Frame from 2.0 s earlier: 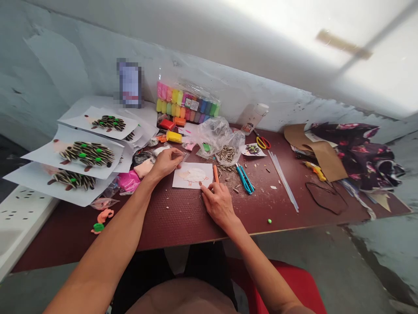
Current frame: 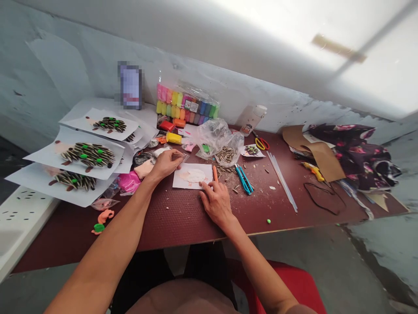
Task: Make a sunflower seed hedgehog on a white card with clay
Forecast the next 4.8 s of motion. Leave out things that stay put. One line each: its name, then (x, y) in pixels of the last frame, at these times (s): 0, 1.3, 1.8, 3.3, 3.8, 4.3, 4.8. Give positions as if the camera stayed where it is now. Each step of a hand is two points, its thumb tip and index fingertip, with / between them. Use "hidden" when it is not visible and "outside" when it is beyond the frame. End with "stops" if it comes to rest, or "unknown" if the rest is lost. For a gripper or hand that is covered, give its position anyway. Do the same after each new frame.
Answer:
white card with clay hedgehog body: (193, 176) (193, 176) (185, 175) (185, 168) stops
left hand: (184, 159)/(183, 157) (184, 151)/(184, 153) (179, 146)/(177, 150) (189, 151)/(185, 154) (186, 154)/(183, 150) (189, 158)/(186, 152) (188, 160)/(187, 152)
right hand: (200, 191)/(200, 182) (208, 174)/(203, 168) (202, 163)/(200, 163) (190, 159)/(188, 159) (194, 156)/(195, 155) (193, 157)/(192, 159) (197, 157)/(200, 158)

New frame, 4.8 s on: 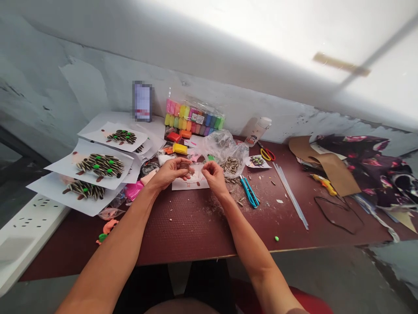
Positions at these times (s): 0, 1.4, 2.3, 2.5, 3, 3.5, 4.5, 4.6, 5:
small clear bag of brown clay: (186, 166) (188, 165) (184, 165) (185, 165) (184, 166) (179, 160) (176, 160) stops
small brown clay piece: hidden hidden hidden hidden hidden (197, 168) (190, 184) stops
left hand: (193, 171)/(191, 163) (196, 170)/(191, 162) (192, 171)/(189, 163) (192, 171)/(189, 163) (194, 173)/(190, 166) (184, 165)/(180, 159) (180, 163)/(177, 158) stops
right hand: (201, 169)/(204, 169) (194, 172)/(194, 174) (192, 173)/(191, 172) (193, 173)/(190, 172) (193, 173)/(190, 173) (197, 169)/(195, 170) (191, 182)/(189, 184) stops

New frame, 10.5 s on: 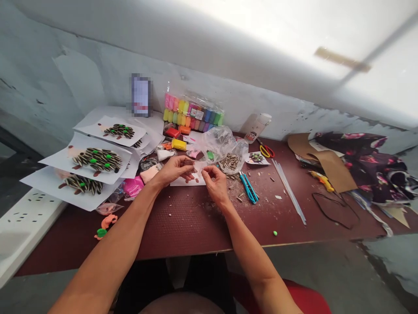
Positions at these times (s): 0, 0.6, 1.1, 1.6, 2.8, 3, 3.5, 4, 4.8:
small clear bag of brown clay: (189, 163) (191, 164) (191, 166) (191, 167) (191, 166) (189, 166) (184, 160) (188, 162) (178, 157)
small brown clay piece: hidden hidden hidden hidden hidden (198, 173) (208, 167) (204, 171) (204, 174)
left hand: (199, 169)/(194, 165) (200, 169)/(196, 166) (199, 173)/(198, 168) (199, 174)/(197, 167) (200, 177)/(196, 168) (199, 175)/(194, 167) (190, 167)/(190, 159) (195, 168)/(193, 161) (182, 161)/(179, 156)
right hand: (203, 171)/(202, 173) (205, 172)/(206, 170) (206, 172)/(201, 171) (200, 174)/(199, 175) (199, 176)/(196, 176) (199, 175)/(198, 179) (210, 167)/(207, 168) (204, 171)/(203, 173) (203, 173)/(202, 175)

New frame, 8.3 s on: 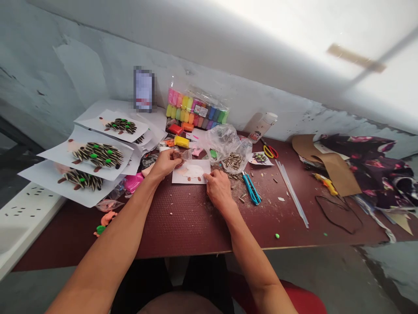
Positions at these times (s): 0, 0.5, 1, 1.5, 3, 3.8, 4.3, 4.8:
right hand: (207, 179)/(204, 178) (209, 178)/(205, 175) (208, 178)/(206, 176) (207, 180)/(204, 179) (209, 179)/(205, 179) (208, 180)/(204, 179) (209, 179)/(205, 178) (215, 173)/(210, 165)

